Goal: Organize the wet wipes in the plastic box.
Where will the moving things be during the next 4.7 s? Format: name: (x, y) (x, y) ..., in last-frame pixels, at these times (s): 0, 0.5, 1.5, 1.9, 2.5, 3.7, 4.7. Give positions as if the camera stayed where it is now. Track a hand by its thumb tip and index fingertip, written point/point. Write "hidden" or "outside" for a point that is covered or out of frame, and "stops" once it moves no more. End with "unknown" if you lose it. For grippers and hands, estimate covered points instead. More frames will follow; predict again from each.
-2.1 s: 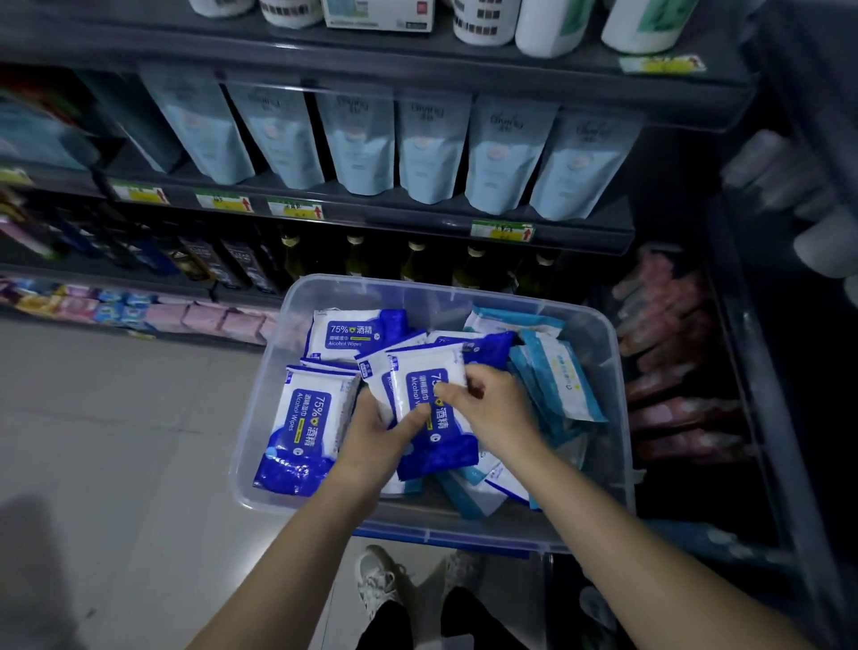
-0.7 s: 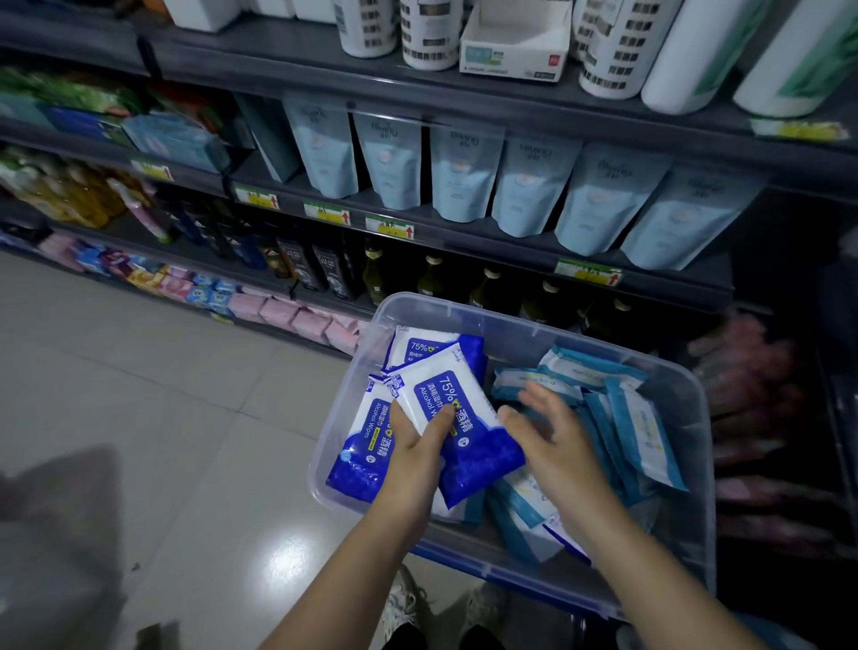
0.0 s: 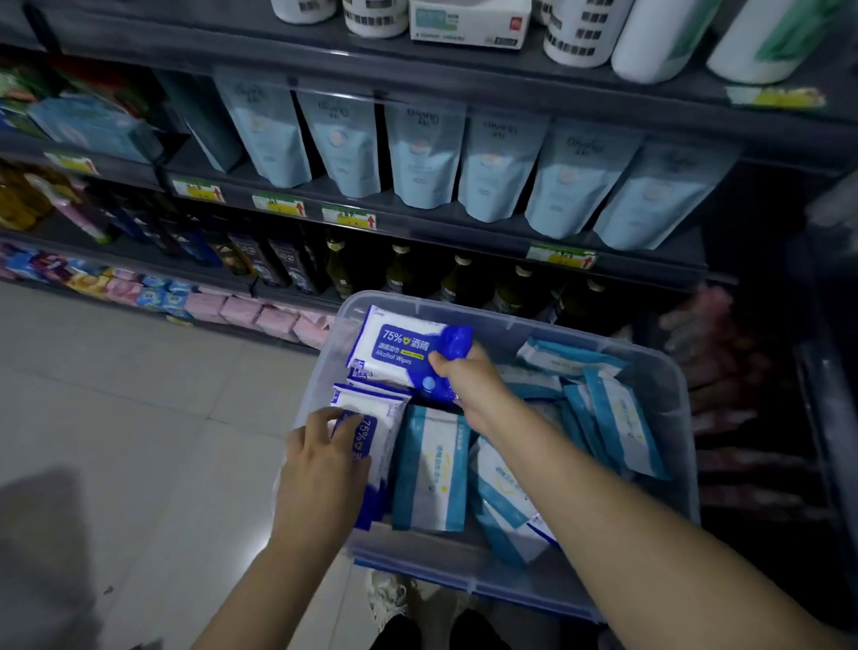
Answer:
bunch of teal wipe packs: (614, 422) (614, 422) (558, 444) (560, 446) (545, 415) (490, 402) (507, 414)
left hand: (356, 475)/(358, 431) (362, 463)/(357, 425) (546, 445)/(555, 440) (526, 435)/(545, 436) (500, 397)/(518, 401) (499, 384)/(485, 363) (513, 365)/(488, 364)
right hand: (427, 354)/(436, 344) (495, 364)/(513, 336) (573, 460)/(590, 420) (578, 434)/(587, 429) (665, 371)/(661, 356) (543, 446)/(540, 419) (570, 399)/(565, 381)

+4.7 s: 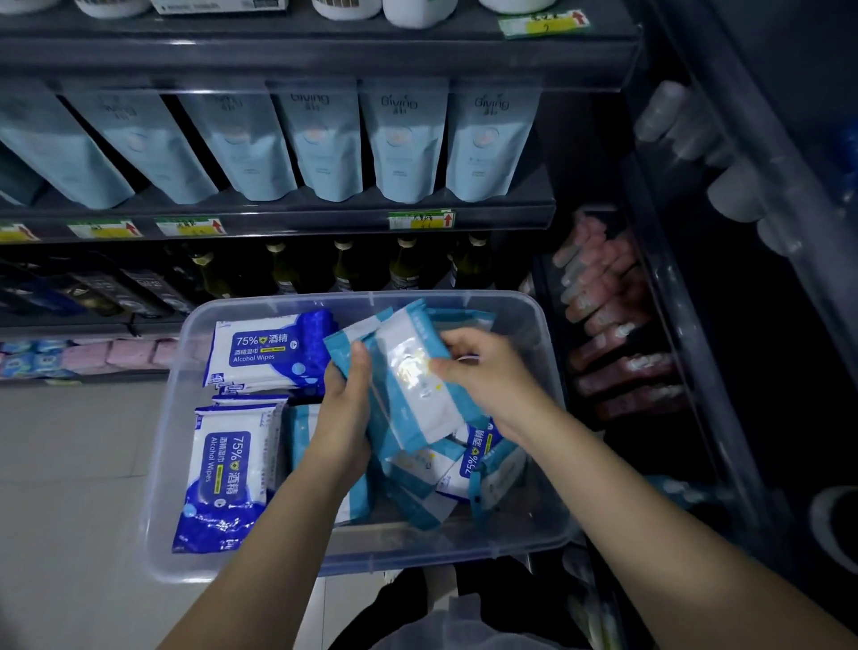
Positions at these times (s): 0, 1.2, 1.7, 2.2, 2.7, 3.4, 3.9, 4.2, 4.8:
bunch of teal wipe packs: (382, 389) (352, 404) (362, 411) (376, 422) (368, 389) (330, 382) (358, 406) (378, 413) (389, 402)
teal wipe pack: (499, 476) (438, 399) (419, 386) (416, 362) (369, 384) (339, 381) (360, 417) hidden hidden
teal wipe pack: hidden hidden hidden hidden hidden (438, 386) (407, 355) (421, 408) (403, 399)
left hand: (365, 340)/(355, 345) (344, 363)/(326, 354) (361, 361)/(344, 354) (390, 380)/(360, 355) (393, 371)/(364, 348) (333, 361)/(300, 341) (344, 355)/(350, 351) (381, 378)/(377, 363) (402, 384)/(368, 358)
right hand: (429, 359)/(423, 342) (457, 366)/(452, 361) (446, 361)/(442, 353) (437, 367)/(468, 323) (392, 375)/(402, 379) (457, 401)/(462, 366) (473, 319)/(443, 292) (448, 364)/(419, 366) (399, 382)/(394, 362)

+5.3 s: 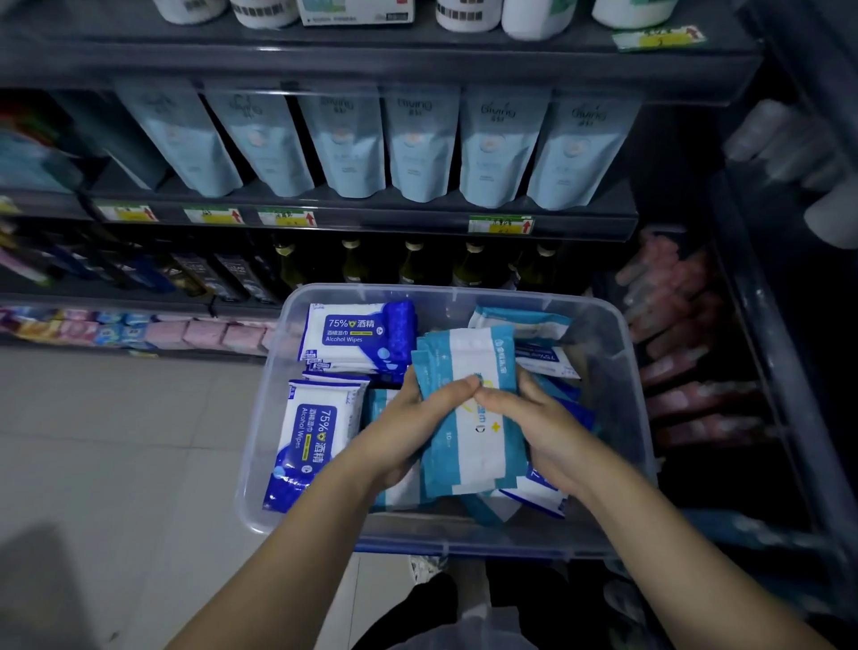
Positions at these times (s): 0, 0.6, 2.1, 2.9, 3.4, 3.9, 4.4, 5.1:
bunch of teal wipe packs: (468, 409) (395, 344) (367, 345) (371, 375) (443, 373) (404, 357) (348, 342) (394, 362)
teal wipe pack: (475, 409) (401, 342) (381, 348) (383, 378) hidden hidden hidden hidden
teal wipe pack: hidden (472, 447) (482, 459) (487, 475) (470, 375) (417, 352) (357, 338) (410, 356)
teal wipe pack: (520, 323) (520, 323) (520, 323) (520, 323) (518, 335) (516, 342) (515, 347) (530, 319)
left hand: (482, 380)/(465, 359) (386, 308)/(388, 314) (360, 332)/(345, 320) (369, 361)/(348, 343) (420, 349)/(416, 331) (407, 353)/(376, 326) (348, 336)/(316, 312) (401, 350)/(365, 324)
right hand: (472, 388)/(471, 355) (473, 430)/(476, 389) (467, 451)/(462, 428) (478, 443)/(485, 431) (462, 323)/(476, 302) (501, 345)/(500, 341) (488, 372)/(497, 345) (554, 312)/(535, 313)

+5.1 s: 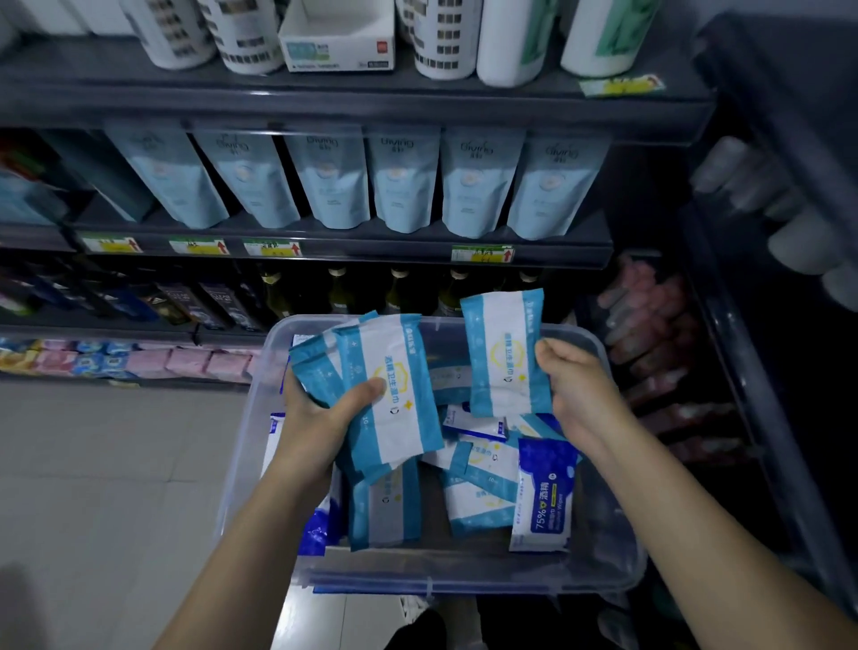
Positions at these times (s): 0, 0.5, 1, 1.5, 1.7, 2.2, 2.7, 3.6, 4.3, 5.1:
bunch of teal wipe packs: (375, 395) (400, 405) (466, 453) (478, 476) (503, 486) (569, 411) (583, 407) (547, 443) (456, 487) (444, 488)
teal wipe pack: (391, 389) (414, 401) hidden hidden hidden hidden hidden hidden hidden hidden
teal wipe pack: (505, 352) (494, 376) (495, 451) (494, 475) (529, 484) (606, 405) (606, 403) (570, 437) (458, 485) hidden
blue alcohol wipe pack: (544, 493) (544, 493) (544, 493) (544, 493) (544, 493) (544, 493) (544, 493) (544, 493) (544, 493) (551, 474)
left hand: (381, 384)/(346, 357) (407, 395)/(361, 363) (479, 448)/(417, 385) (472, 447)/(425, 406) (481, 438)/(443, 420) (470, 432)/(475, 448) (468, 412)/(463, 427) (426, 380)/(428, 411) (385, 489)/(398, 431) (453, 473)/(432, 406)
right hand: (531, 343)/(513, 344) (524, 348)/(499, 348) (477, 435)/(460, 414) (462, 457)/(451, 434) (519, 472)/(479, 448) (611, 380)/(562, 365) (614, 391)/(564, 369) (568, 431)/(524, 413) (437, 462)/(457, 436) (501, 499)/(487, 473)

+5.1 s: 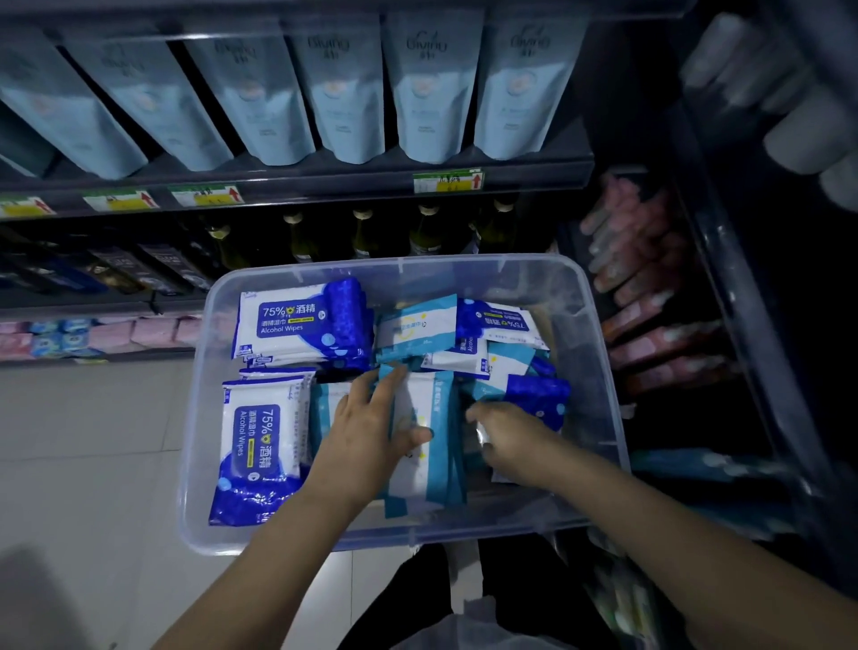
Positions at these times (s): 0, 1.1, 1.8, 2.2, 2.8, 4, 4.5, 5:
bunch of teal wipe packs: (421, 440) (440, 435) (433, 435) (433, 438) (437, 439) (432, 448) stops
bunch of teal wipe packs: (417, 328) (417, 328) (417, 328) (400, 317) (401, 327) (426, 312) (455, 334) (363, 347)
teal wipe pack: (507, 369) (515, 367) (523, 442) stops
blue alcohol wipe pack: (532, 415) (575, 456) (567, 404) stops
left hand: (429, 423)/(402, 356) (460, 417)/(419, 356) (438, 425)/(388, 358) (428, 430)/(386, 366) (423, 422)/(395, 390) (378, 342)/(391, 355) (447, 316)/(460, 316) (338, 326)/(348, 318)
right hand: (483, 442)/(468, 417) (519, 378)/(536, 364) (478, 359)/(394, 348) (443, 305)/(400, 302) (423, 351)/(391, 363) (461, 302)/(470, 316) (476, 389)/(469, 383) (488, 346)/(472, 313)

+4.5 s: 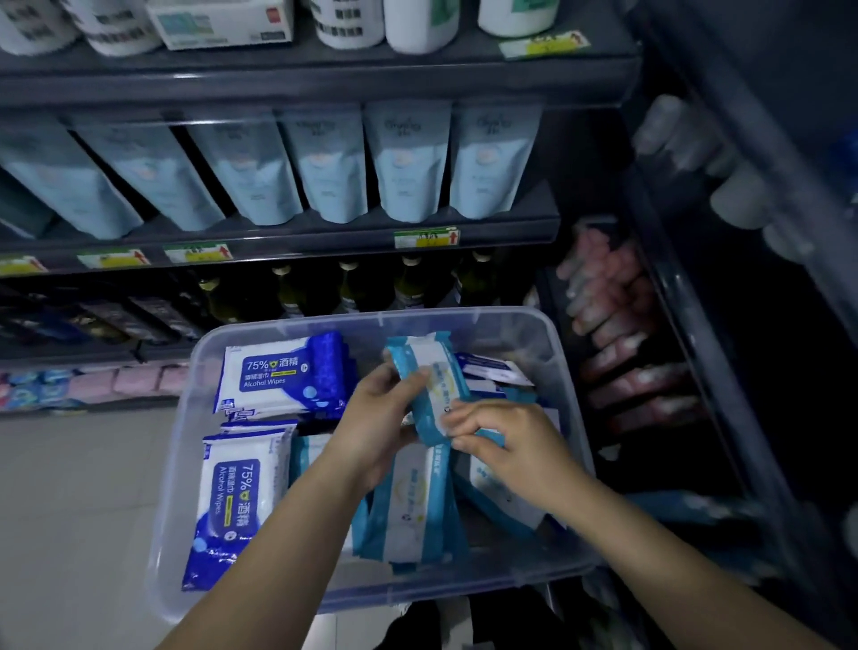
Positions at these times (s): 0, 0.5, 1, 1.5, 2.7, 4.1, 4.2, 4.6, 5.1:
bunch of teal wipe packs: (432, 385) (343, 399) (345, 392) (354, 387) (364, 396) (355, 383) (360, 383) (374, 382) (387, 389)
teal wipe pack: hidden (444, 387) (436, 358) (363, 390) (367, 397) hidden hidden hidden hidden
teal wipe pack: (499, 493) (499, 493) (499, 493) (499, 493) (499, 493) (501, 486) (502, 486) (505, 395) (389, 389)
left hand: (423, 369)/(436, 367) (318, 380)/(328, 372) (320, 376)/(331, 362) (316, 360)/(343, 349) (340, 365)/(346, 361) (339, 360)/(337, 346) (344, 362)/(340, 349) (350, 354)/(354, 346) (400, 380)/(375, 350)
right hand: (452, 439)/(445, 434) (465, 394)/(450, 363) (452, 334)/(467, 353) (379, 411)/(368, 405) (493, 431)/(491, 421) (483, 457)/(495, 439) (484, 463)/(495, 443) (509, 367)/(506, 359) (441, 363)/(445, 350)

